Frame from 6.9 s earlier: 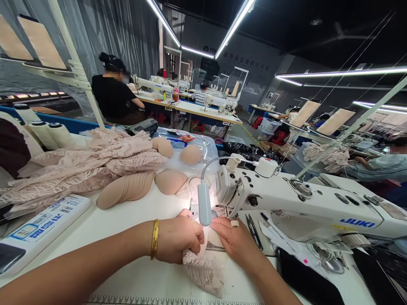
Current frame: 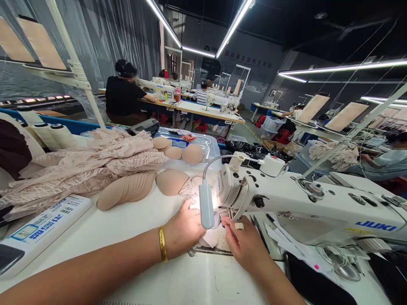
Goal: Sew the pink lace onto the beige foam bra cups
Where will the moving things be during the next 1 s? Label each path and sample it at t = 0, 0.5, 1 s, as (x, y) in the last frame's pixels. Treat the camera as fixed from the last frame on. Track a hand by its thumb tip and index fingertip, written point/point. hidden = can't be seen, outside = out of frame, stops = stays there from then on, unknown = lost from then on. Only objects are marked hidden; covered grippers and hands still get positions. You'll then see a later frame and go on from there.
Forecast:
pink lace bra piece with foam cups: (207, 227) (201, 212) (198, 194)
right hand: (230, 227)/(221, 224) (223, 239)/(215, 245) (220, 232)/(213, 232)

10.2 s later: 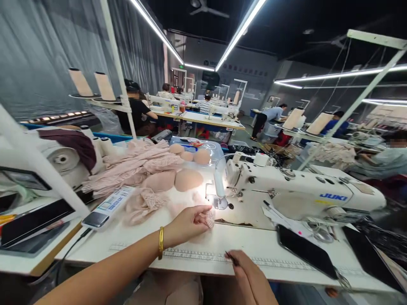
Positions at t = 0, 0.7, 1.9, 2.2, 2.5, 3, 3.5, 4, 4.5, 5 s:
pink lace and mesh bra piece: (167, 208) (171, 212) (177, 221) (179, 225) (186, 219) (179, 214) (177, 214) (169, 205) stops
beige foam bra cup: hidden hidden (191, 179) (191, 179) (192, 179) (199, 219) (211, 233) (210, 205) (216, 205) (216, 204)
black thread snips: (231, 258) (222, 236) (263, 237) stops
left hand: (209, 231)/(213, 208) (201, 236)/(213, 209) (213, 224)/(214, 226) (210, 212)/(196, 223) (192, 184)/(194, 177) (201, 204)/(198, 202) (209, 231)/(207, 229) (206, 217)/(206, 222) (210, 212)/(209, 218) (216, 210)/(213, 216)
right hand: (234, 269)/(226, 254) (225, 233)/(225, 239) (221, 230)/(218, 230) (223, 221)/(221, 228) (220, 211)/(220, 220) (227, 207)/(220, 217) (224, 217)/(222, 221) (220, 214)/(213, 218) (229, 217)/(219, 214) (231, 216)/(221, 215)

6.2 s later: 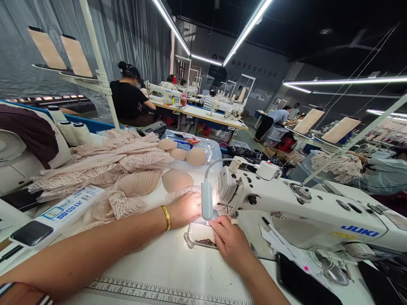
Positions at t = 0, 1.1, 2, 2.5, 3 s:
pink lace and mesh bra piece: (137, 210) (128, 239) (129, 236) stops
beige foam bra cup: (200, 212) (180, 278) (191, 278) (192, 276) (191, 273)
left hand: (204, 211)/(201, 216) (185, 252)/(187, 247) (191, 237)/(196, 235) (194, 235)/(200, 237) (201, 248)/(208, 247)
right hand: (218, 231)/(208, 227) (240, 275)/(236, 256) (206, 270)/(220, 239) (206, 270)/(221, 238) (202, 288)/(217, 236)

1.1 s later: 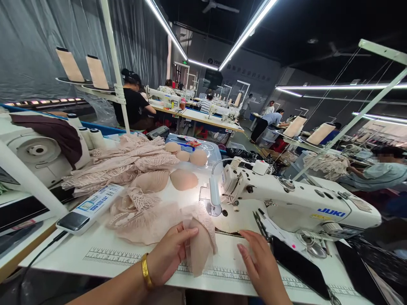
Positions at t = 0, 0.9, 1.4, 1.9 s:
left hand: (201, 228)/(200, 227) (205, 216)/(207, 217) (207, 214)/(210, 218) (215, 220)/(218, 223)
right hand: (242, 248)/(239, 234) (216, 242)/(225, 223) (216, 242)/(225, 223) (214, 256)/(222, 221)

